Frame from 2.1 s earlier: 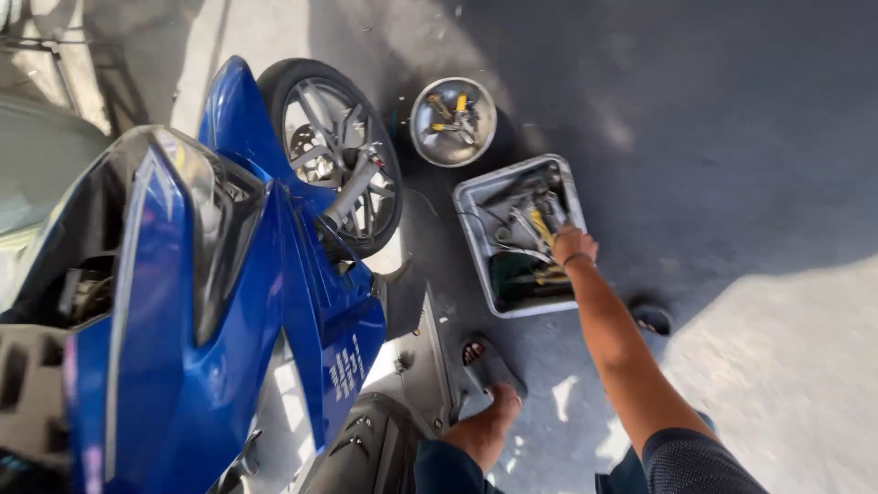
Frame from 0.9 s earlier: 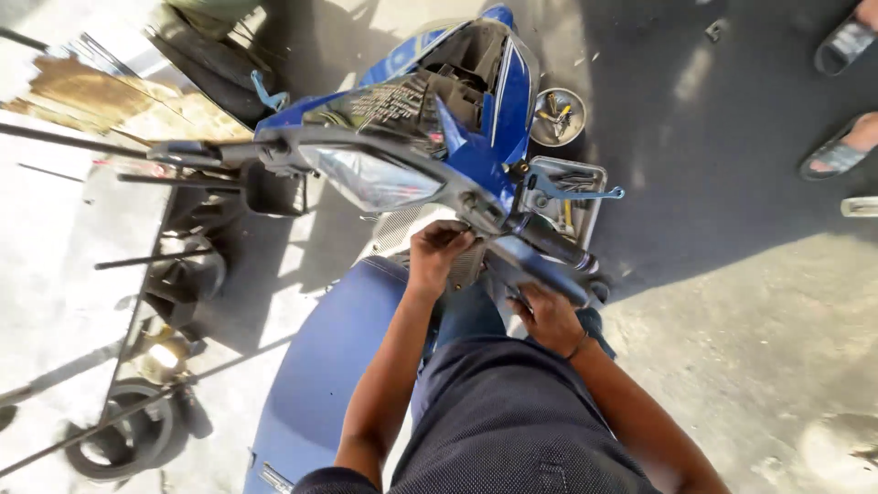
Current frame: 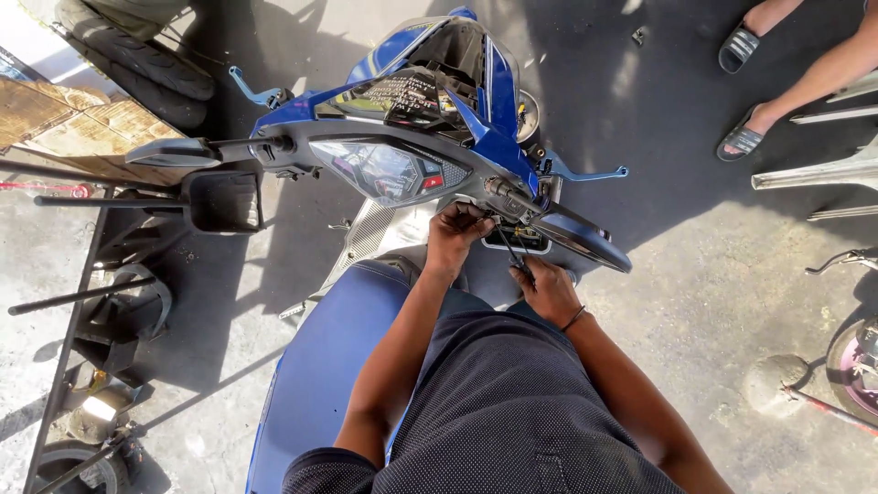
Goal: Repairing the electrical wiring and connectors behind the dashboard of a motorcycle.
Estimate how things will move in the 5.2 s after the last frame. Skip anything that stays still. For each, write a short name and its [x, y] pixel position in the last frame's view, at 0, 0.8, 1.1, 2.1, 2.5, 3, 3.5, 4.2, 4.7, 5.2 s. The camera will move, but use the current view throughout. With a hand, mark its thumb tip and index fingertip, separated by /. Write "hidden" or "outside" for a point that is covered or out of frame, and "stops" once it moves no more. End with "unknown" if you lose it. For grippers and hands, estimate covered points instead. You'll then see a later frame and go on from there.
right hand: [512, 268]/[518, 262] [494, 271]/[520, 285] [491, 274]/[517, 278] [492, 270]/[509, 260] stops

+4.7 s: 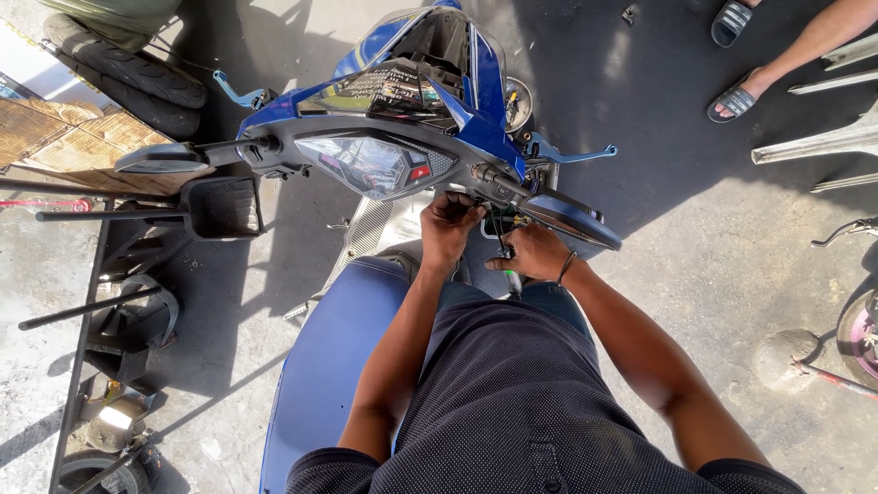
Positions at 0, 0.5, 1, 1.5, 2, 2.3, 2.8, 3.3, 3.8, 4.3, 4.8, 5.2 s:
right hand: [487, 262]/[504, 243] [486, 264]/[503, 246] [482, 271]/[502, 258] [480, 271]/[502, 260] [477, 270]/[503, 263] [477, 268]/[506, 264] [475, 269]/[509, 266] [477, 269]/[503, 264] [482, 270]/[499, 254] [483, 268]/[500, 251] [481, 268]/[508, 263] [490, 269]/[506, 251]

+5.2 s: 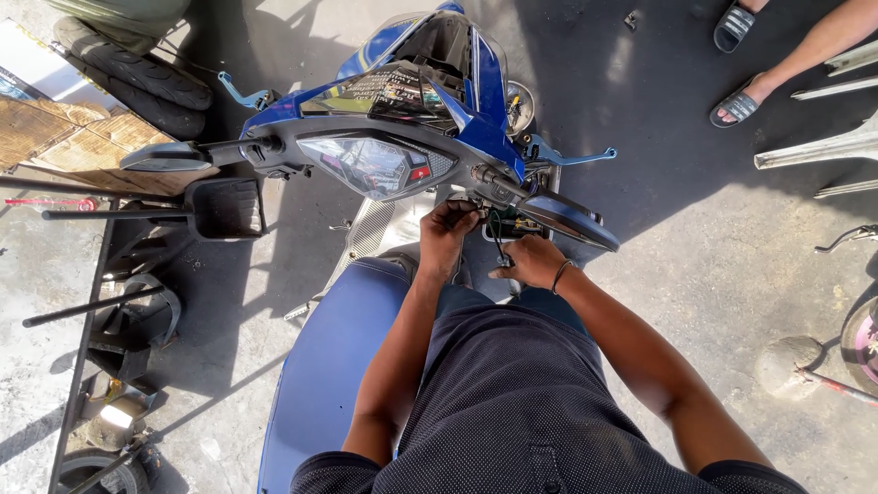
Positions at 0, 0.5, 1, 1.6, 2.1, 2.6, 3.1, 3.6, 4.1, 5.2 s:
slim metal hand tool: [502, 257] [551, 216] [564, 195] hidden hidden hidden hidden hidden hidden hidden
thin jumper wire: hidden hidden hidden [553, 243] [475, 264] [463, 276] [471, 266] [461, 272] [460, 281] [468, 272]
left hand: [479, 212]/[475, 207] [479, 204]/[468, 209] [494, 194]/[475, 193] [488, 204]/[480, 202] [485, 207]/[485, 204] [481, 209]/[487, 206] [482, 210]/[484, 209] [485, 209]/[484, 205] [487, 209]/[485, 205] [497, 205]/[495, 206]
right hand: [491, 271]/[507, 254] [548, 223]/[559, 224] [557, 192]/[570, 197] [565, 250]/[557, 242] [491, 242]/[493, 236] [490, 226]/[487, 231] [493, 223]/[486, 227] [495, 221]/[489, 228] [493, 219]/[487, 226] [493, 219]/[486, 220]

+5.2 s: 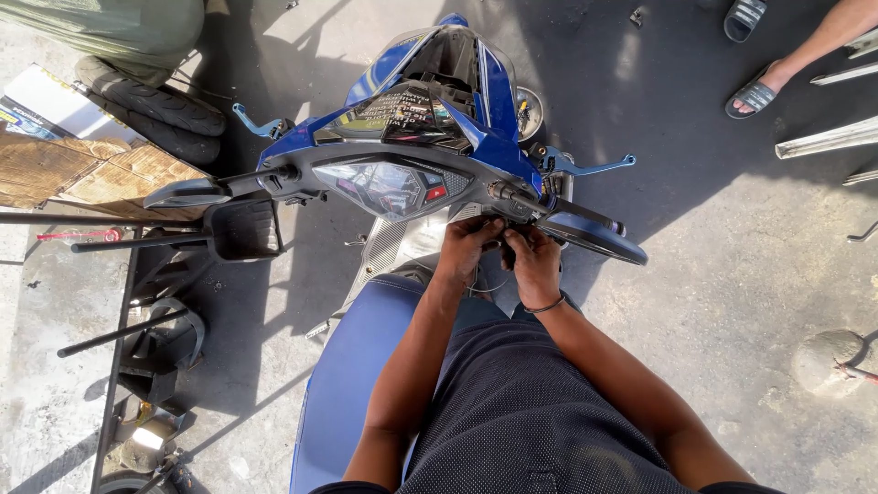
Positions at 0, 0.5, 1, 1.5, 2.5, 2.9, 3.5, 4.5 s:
thin jumper wire: [487, 290] [488, 288] [499, 280] [511, 250] [530, 252] [520, 244] [511, 240] [509, 246]
right hand: [509, 234]/[502, 235] [509, 232]/[505, 235] [519, 234]/[522, 236] [526, 273]/[530, 268] [504, 278]/[498, 287] [512, 252]/[497, 252] [509, 245]/[495, 246] [508, 247]/[491, 247]

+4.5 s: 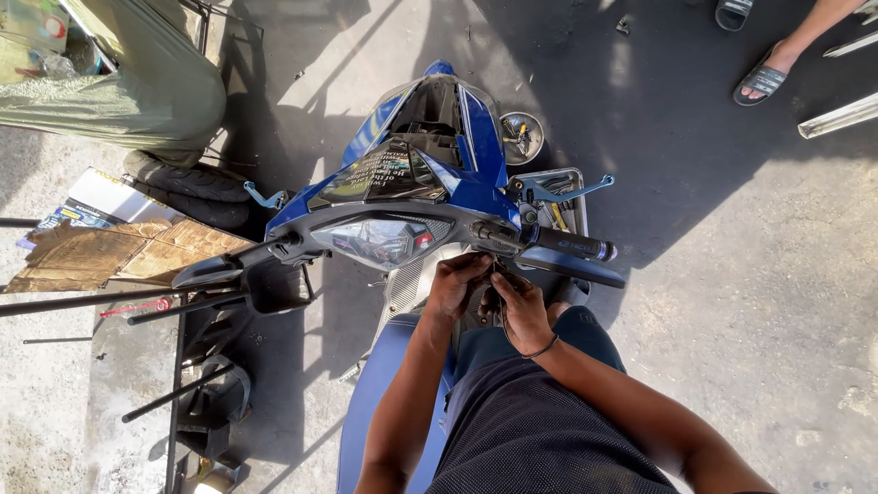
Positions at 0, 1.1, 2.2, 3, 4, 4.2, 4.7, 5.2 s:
thin jumper wire: [498, 281] [493, 281] [509, 276] [489, 307] [481, 311] stops

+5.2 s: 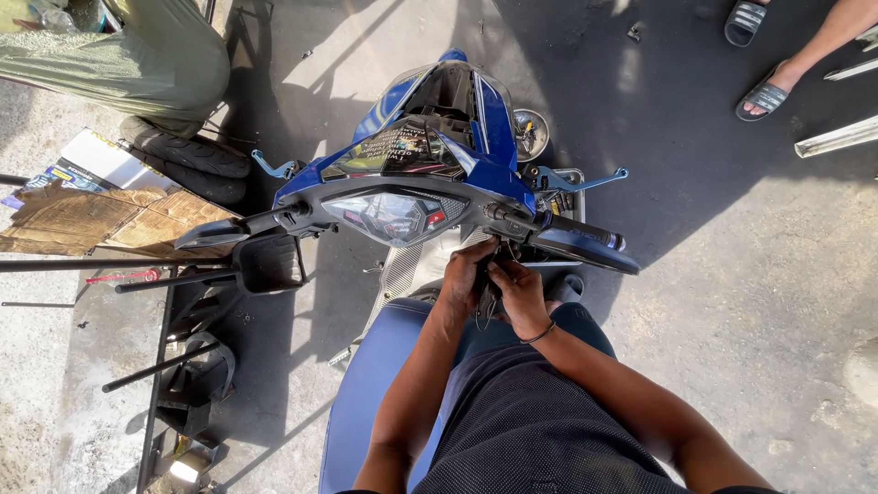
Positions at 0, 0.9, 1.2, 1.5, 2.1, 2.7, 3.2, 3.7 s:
left hand: [506, 234]/[508, 241] [508, 234]/[512, 242] [515, 232]/[518, 241] [519, 231]/[520, 242] [510, 231]/[514, 248] [507, 231]/[511, 249] [510, 237]/[514, 244] [516, 254]/[517, 236]

